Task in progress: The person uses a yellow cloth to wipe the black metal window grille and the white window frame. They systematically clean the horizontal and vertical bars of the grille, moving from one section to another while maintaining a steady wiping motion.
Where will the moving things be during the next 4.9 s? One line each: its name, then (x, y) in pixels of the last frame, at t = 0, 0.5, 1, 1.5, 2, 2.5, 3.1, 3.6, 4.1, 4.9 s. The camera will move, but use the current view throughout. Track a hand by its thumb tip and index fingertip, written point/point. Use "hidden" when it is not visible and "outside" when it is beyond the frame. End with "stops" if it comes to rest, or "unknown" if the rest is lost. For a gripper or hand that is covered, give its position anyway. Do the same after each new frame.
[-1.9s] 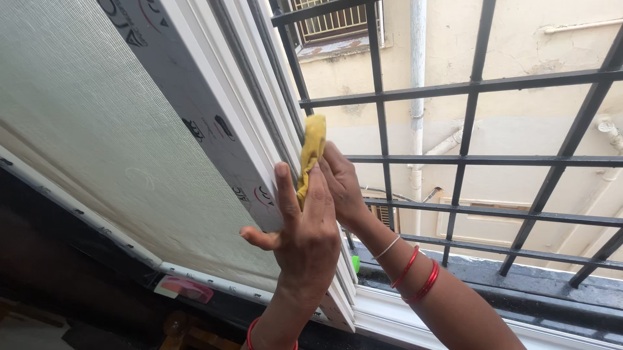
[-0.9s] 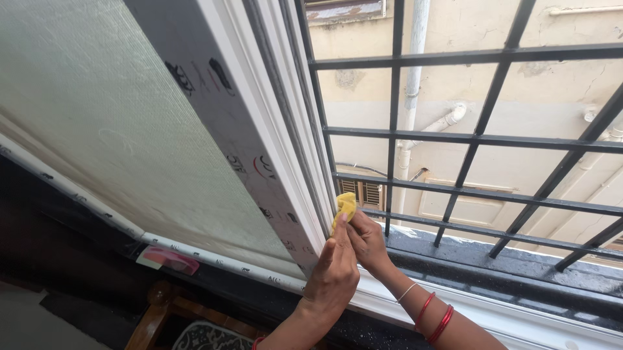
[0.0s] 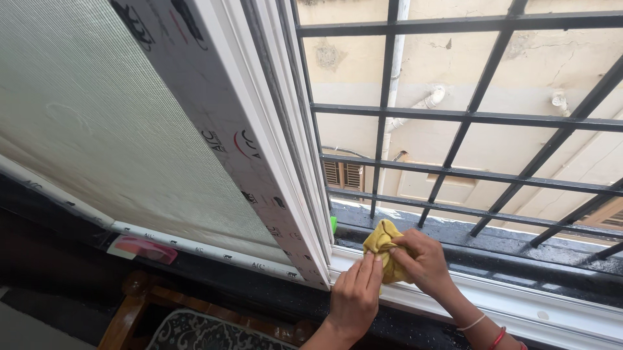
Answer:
yellow cloth: (386, 248) (370, 232) (334, 192) (358, 198) (338, 195) (369, 227) (358, 226) (396, 233) (393, 232) (448, 255)
left hand: (375, 276)/(376, 257) (371, 257)/(356, 236) (328, 213)/(347, 196) (342, 220)/(364, 203) (332, 216)/(346, 202) (372, 242)/(378, 234) (355, 234)/(372, 225) (397, 236)/(412, 233) (400, 249)/(404, 242) (431, 249)/(430, 245)
right hand: (393, 249)/(390, 243) (378, 237)/(373, 223) (338, 207)/(337, 200) (356, 218)/(363, 213) (338, 210)/(339, 208) (376, 241)/(373, 234) (360, 239)/(366, 241) (402, 248)/(408, 249) (396, 246)/(392, 231) (462, 267)/(461, 251)

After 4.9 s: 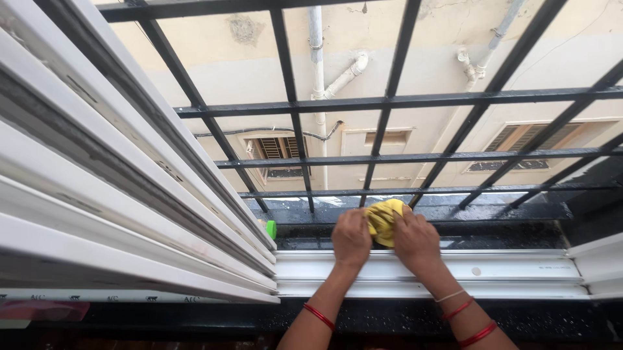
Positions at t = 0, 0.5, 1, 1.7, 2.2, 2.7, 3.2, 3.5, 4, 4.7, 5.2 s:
yellow cloth: (384, 220) (388, 209) (426, 214) (462, 200) (451, 203) (512, 210) (519, 206) (554, 211) (571, 194) (542, 209) (568, 196)
left hand: (367, 217)/(366, 213) (380, 226)/(375, 208) (415, 229)/(422, 213) (457, 220)/(457, 214) (443, 216)/(446, 205) (502, 232)/(510, 211) (502, 219)/(512, 204) (534, 232)/(548, 213) (545, 223)/(556, 199) (519, 236)/(532, 211) (550, 244)/(549, 207)
right hand: (398, 228)/(396, 212) (390, 226)/(387, 211) (436, 231)/(429, 219) (465, 212)/(459, 205) (459, 212)/(452, 206) (527, 223)/(521, 208) (530, 220)/(527, 209) (562, 221)/(562, 216) (561, 206)/(571, 198) (538, 230)/(542, 218) (582, 215)/(591, 214)

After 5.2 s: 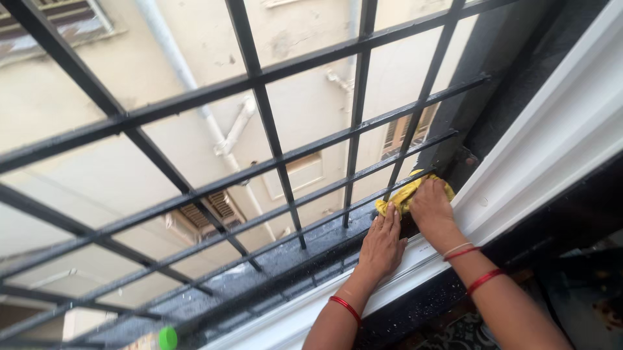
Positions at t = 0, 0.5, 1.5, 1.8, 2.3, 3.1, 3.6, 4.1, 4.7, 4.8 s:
yellow cloth: (405, 194) (404, 199) (389, 203) (394, 196) (390, 207) (352, 206) (349, 220) stops
left hand: (407, 240)/(395, 210) (399, 227)/(388, 201) (383, 213)/(379, 209) (388, 205)/(386, 190) (386, 213)/(384, 208) (345, 215)/(339, 201) (344, 224)/(339, 215) (344, 223)/(341, 221) stops
right hand: (420, 204)/(426, 201) (417, 206)/(416, 196) (390, 202)/(392, 196) (396, 195)/(398, 187) (392, 201)/(396, 198) (354, 214)/(353, 207) (349, 224)/(348, 222) (346, 222)/(346, 215) stops

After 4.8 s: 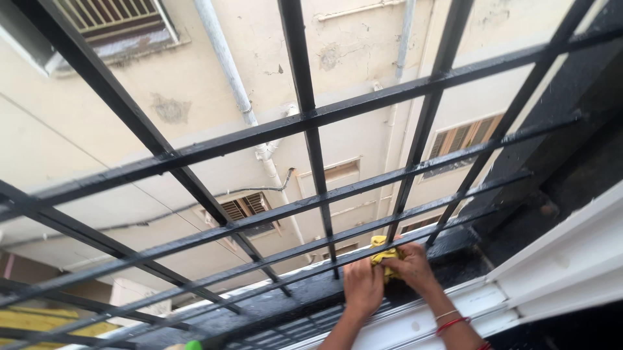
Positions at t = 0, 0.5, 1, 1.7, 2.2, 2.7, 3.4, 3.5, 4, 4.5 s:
yellow cloth: (384, 256) (388, 257) (396, 263) (390, 256) (391, 261) (390, 267) (339, 296) (345, 297) (346, 302) (347, 309)
left hand: (378, 265)/(374, 263) (383, 268)/(376, 263) (384, 262)/(375, 241) (381, 260)/(375, 254) (384, 260)/(376, 249) (383, 261)/(374, 256) (323, 300)/(316, 284) (332, 308)/(325, 284) (338, 309)/(330, 284) (337, 316)/(330, 289)
right hand: (382, 260)/(381, 254) (384, 263)/(383, 256) (396, 259)/(392, 247) (380, 252)/(381, 243) (381, 249)/(381, 242) (385, 250)/(395, 253) (344, 287)/(344, 266) (342, 287)/(340, 270) (348, 296)/(346, 282) (347, 299)/(346, 286)

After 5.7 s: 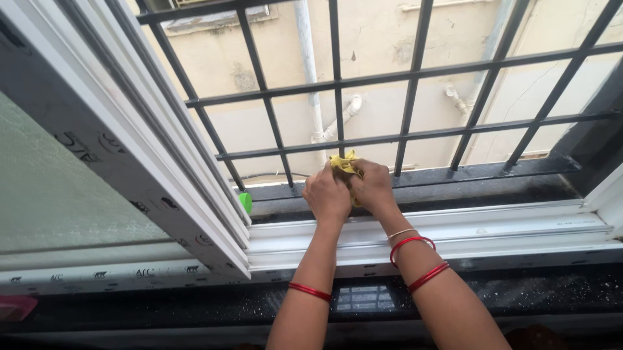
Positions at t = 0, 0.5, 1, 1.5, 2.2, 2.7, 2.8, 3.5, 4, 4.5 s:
yellow cloth: (344, 170) (342, 155) (342, 165) (302, 166) (286, 170) (287, 155) (286, 157) (279, 170) (213, 117) (209, 104)
left hand: (337, 173)/(332, 162) (335, 163)/(328, 146) (335, 178)/(330, 163) (296, 175)/(286, 171) (280, 179)/(273, 169) (282, 167)/(276, 150) (282, 170)/(280, 153) (272, 174)/(265, 170) (222, 137)/(195, 125) (249, 118)/(212, 106)
right hand: (352, 174)/(351, 161) (346, 164)/(345, 148) (347, 175)/(345, 164) (314, 174)/(314, 155) (291, 177)/(288, 170) (294, 175)/(289, 152) (293, 176)/(287, 153) (291, 177)/(287, 166) (233, 132)/(222, 115) (223, 117)/(200, 99)

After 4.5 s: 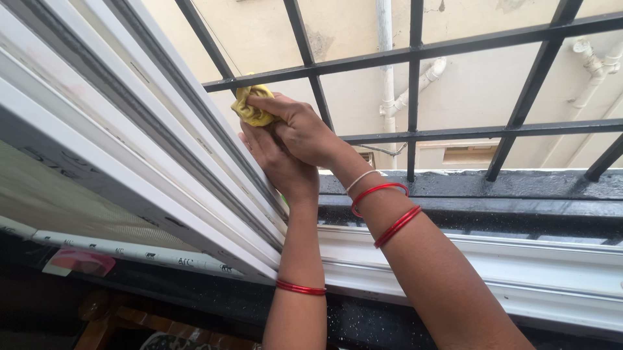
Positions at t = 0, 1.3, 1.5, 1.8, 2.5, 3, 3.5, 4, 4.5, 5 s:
yellow cloth: (254, 105) (284, 146) (322, 154) (304, 163) (356, 151) (393, 157) (366, 151) (437, 156) (423, 155) (447, 146)
left hand: (299, 120)/(256, 108) (335, 163)/(290, 162) (356, 172)/(323, 171) (323, 180)/(306, 178) (371, 187)/(370, 173) (395, 201)/(396, 171) (376, 189)/(371, 176) (429, 177)/(441, 163) (407, 180)/(406, 162) (437, 176)/(429, 155)
right hand: (270, 119)/(244, 98) (276, 179)/(279, 162) (301, 186)/(319, 175) (310, 176)/(311, 164) (358, 172)/(351, 161) (388, 173)/(385, 159) (359, 174)/(357, 164) (423, 174)/(428, 164) (415, 192)/(422, 158) (447, 152)/(455, 151)

